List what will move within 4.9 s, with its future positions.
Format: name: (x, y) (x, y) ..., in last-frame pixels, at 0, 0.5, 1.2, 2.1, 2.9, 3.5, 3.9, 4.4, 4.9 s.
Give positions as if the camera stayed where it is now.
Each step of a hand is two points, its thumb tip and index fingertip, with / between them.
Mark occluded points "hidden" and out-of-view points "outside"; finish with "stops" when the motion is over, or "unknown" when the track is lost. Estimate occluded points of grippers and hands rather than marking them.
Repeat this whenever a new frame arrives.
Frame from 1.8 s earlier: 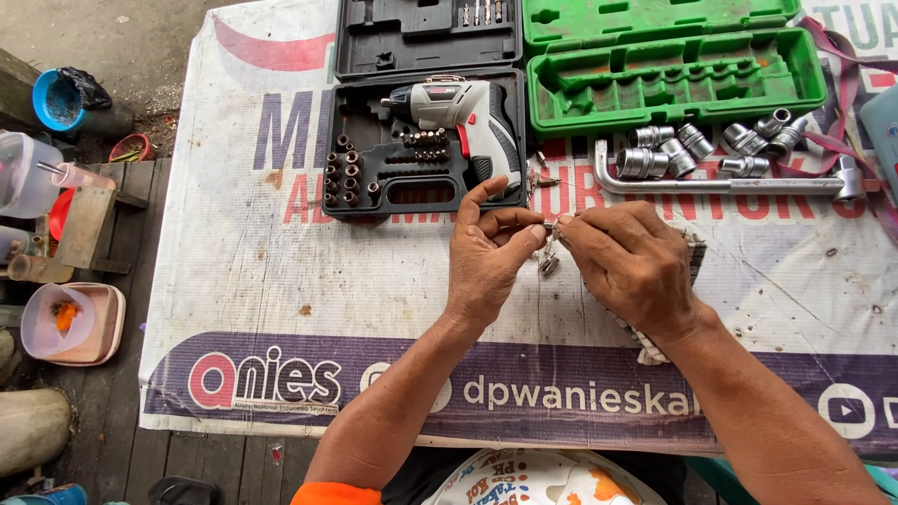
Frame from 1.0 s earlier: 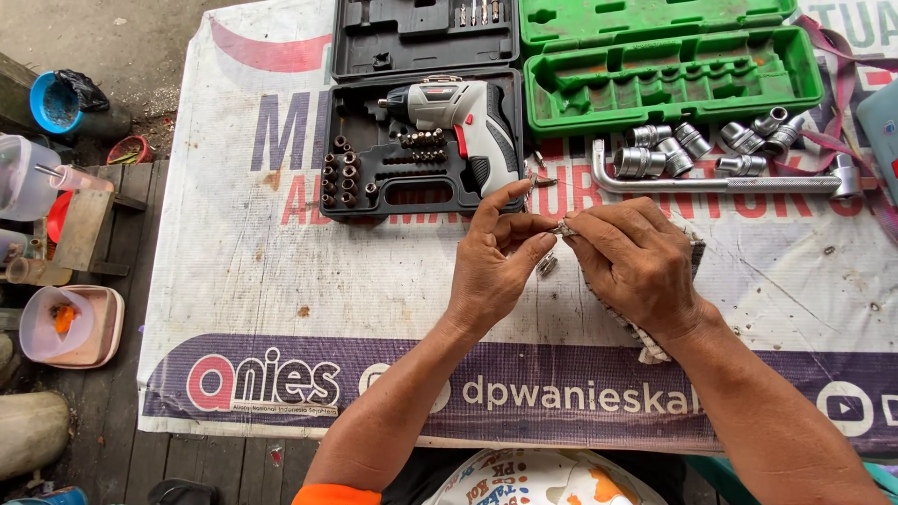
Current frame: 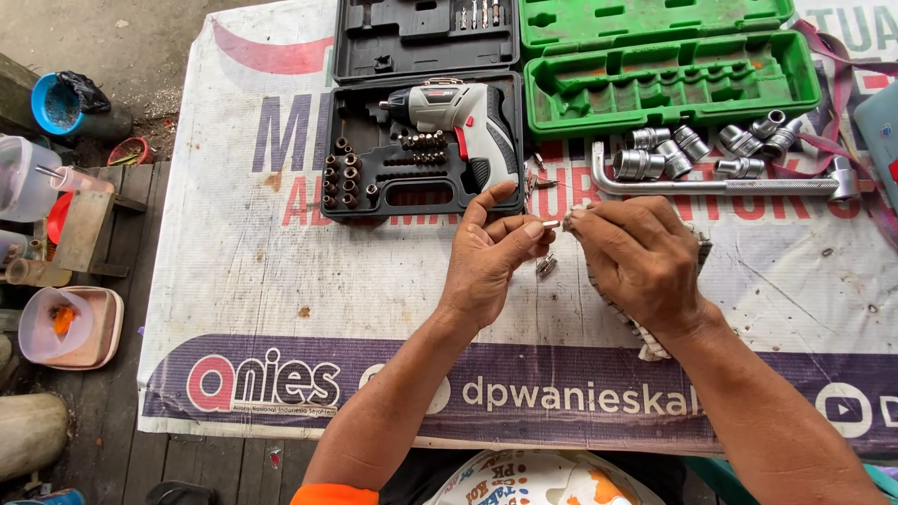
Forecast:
checkered cloth rag: (703, 251) (692, 250) (693, 246) (694, 250) (688, 251) (688, 250) (684, 252) (680, 253) (696, 254)
left hand: (537, 226)/(513, 190) (536, 228)/(519, 192) (536, 223)/(505, 184) (548, 228)/(517, 182) (545, 228)/(506, 176) (532, 221)/(499, 176) (542, 227)/(510, 179) (554, 234)/(519, 180) (556, 236)/(516, 177)
right hand: (581, 220)/(573, 217) (572, 227)/(567, 228) (574, 228)/(566, 224) (570, 227)/(569, 226) (564, 233)/(561, 216) (574, 230)/(563, 228) (566, 235)/(556, 229) (565, 231)/(564, 228) (584, 219)/(575, 219)

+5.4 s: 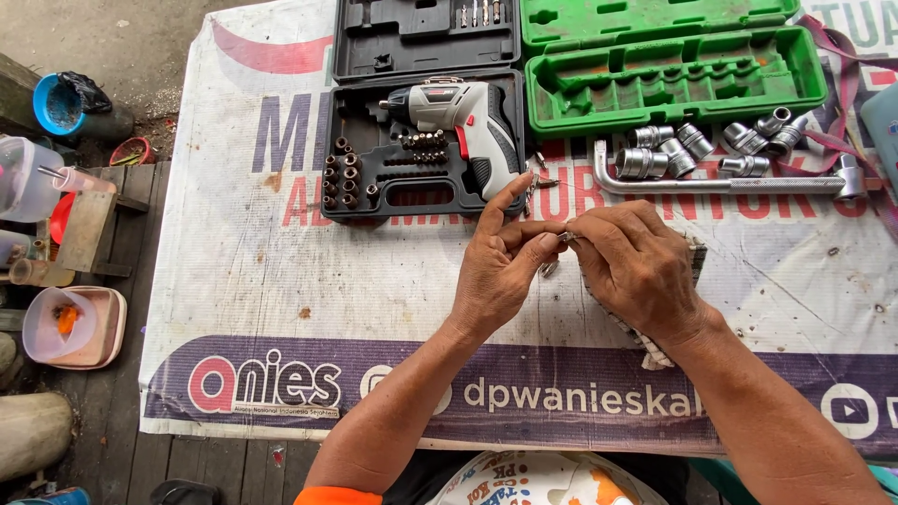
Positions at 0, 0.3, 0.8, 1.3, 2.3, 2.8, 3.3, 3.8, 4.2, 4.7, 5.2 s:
left hand: (554, 234)/(526, 175) (566, 247)/(536, 183) (547, 227)/(514, 186) (544, 229)/(522, 193) (558, 241)/(529, 192) (557, 236)/(543, 198) (566, 247)/(539, 190) (552, 233)/(533, 187) (554, 236)/(523, 185) stops

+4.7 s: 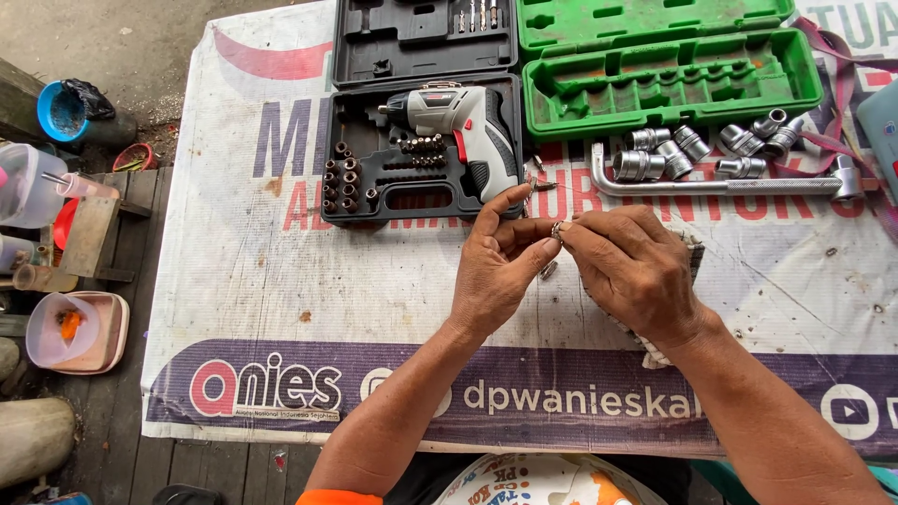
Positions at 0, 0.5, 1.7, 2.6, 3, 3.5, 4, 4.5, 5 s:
left hand: (559, 244)/(527, 185) (553, 242)/(520, 185) (551, 237)/(526, 193) (552, 234)/(520, 188) (547, 233)/(509, 184) (540, 228)/(506, 189) (545, 229)/(519, 196) (538, 226)/(510, 197) (539, 227)/(507, 199)

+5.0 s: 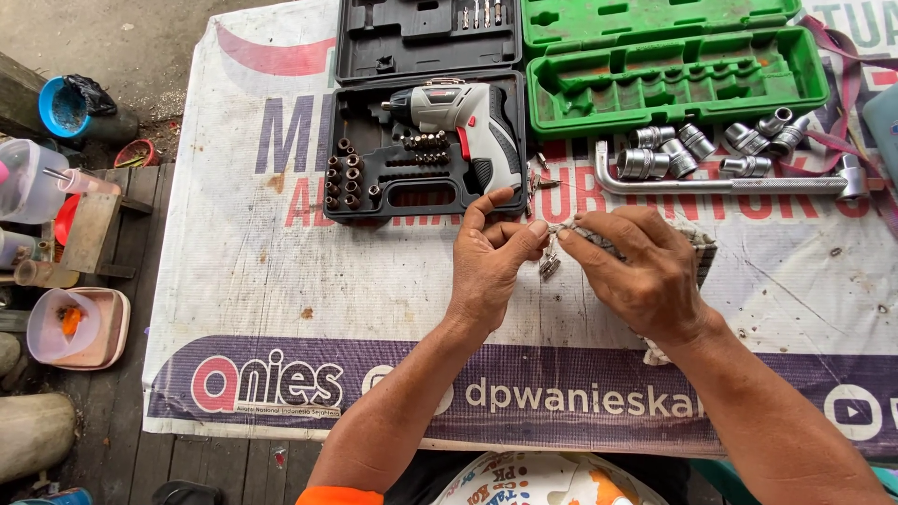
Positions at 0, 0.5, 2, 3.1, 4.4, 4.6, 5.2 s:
checkered cloth rag: (704, 255) (700, 255) (694, 256) (670, 241) (651, 236) (652, 235) (665, 242)
small metal screwdriver bit: (554, 227) (556, 227) (558, 234) (509, 198) hidden hidden hidden
left hand: (541, 223)/(509, 195) (541, 226)/(514, 197) (550, 232)/(516, 186) (499, 196)/(464, 154) (410, 159)/(388, 122) (412, 158)/(391, 121) (506, 210)/(512, 177)
right hand: (581, 236)/(559, 234) (581, 230)/(568, 231) (572, 232)/(571, 235) (545, 201)/(541, 205) (537, 206)/(532, 205) (535, 205)/(532, 204) (551, 208)/(539, 204)

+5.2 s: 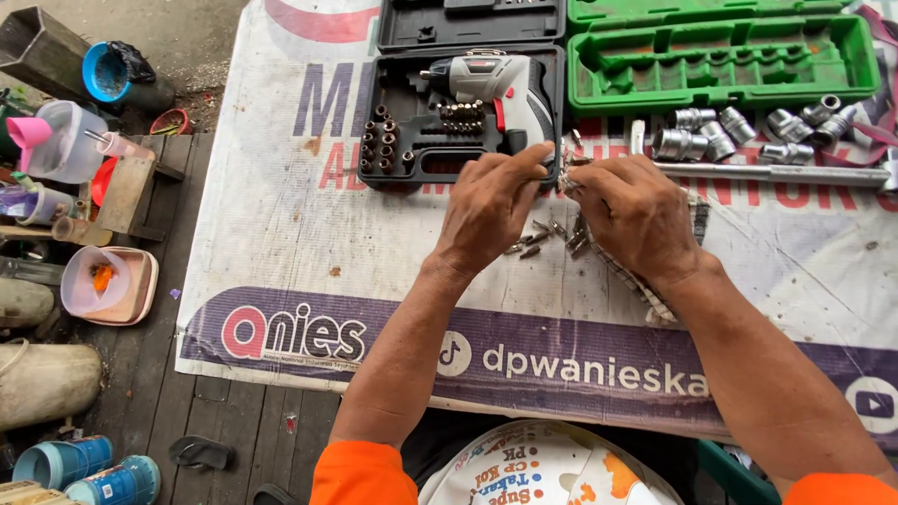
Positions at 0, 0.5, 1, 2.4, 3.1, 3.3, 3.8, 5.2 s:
checkered cloth rag: (697, 220) (725, 234) stops
left hand: (539, 181)/(549, 146) (539, 225)/(565, 169) (552, 223)/(570, 172) (579, 213)/(572, 171) (576, 208)/(557, 148) (574, 207)/(558, 148) (584, 211)/(561, 150) (581, 200)/(558, 155)
right hand: (584, 182)/(572, 177) (603, 193)/(598, 190) (603, 194)/(597, 190) (602, 199)/(582, 196) (613, 191)/(594, 190) (604, 197)/(586, 194) (606, 198)/(588, 193) (605, 197)/(602, 199)

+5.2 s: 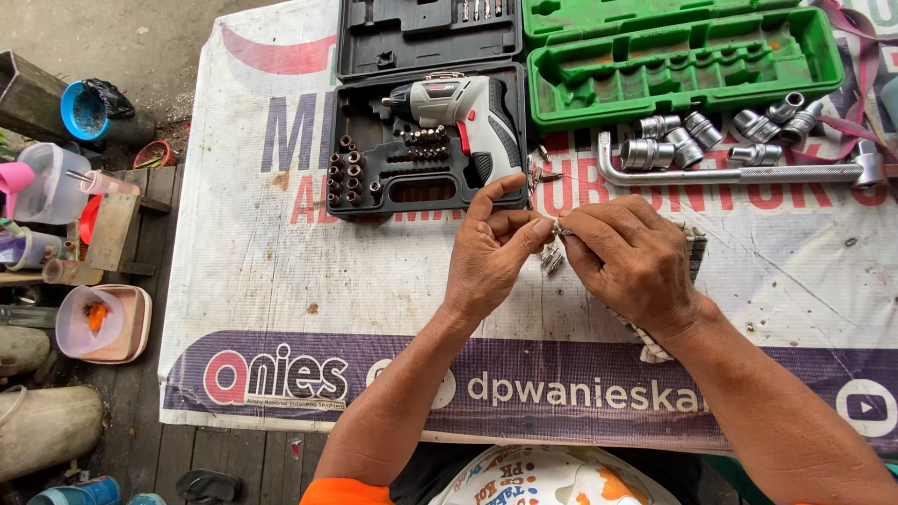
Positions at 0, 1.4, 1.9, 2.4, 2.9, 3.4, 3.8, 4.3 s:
left hand: (547, 223)/(522, 177) (532, 220)/(499, 176) (535, 218)/(504, 179) (535, 224)/(502, 177) (538, 220)/(518, 186) (542, 221)/(521, 174) (555, 231)/(525, 171) (548, 226)/(520, 181)
right hand: (569, 220)/(566, 223) (572, 215)/(566, 204) (575, 212)/(567, 219) (572, 214)/(568, 216) (572, 217)/(568, 213) (572, 218)/(569, 213) (570, 218)/(569, 213) (572, 220)/(567, 223)

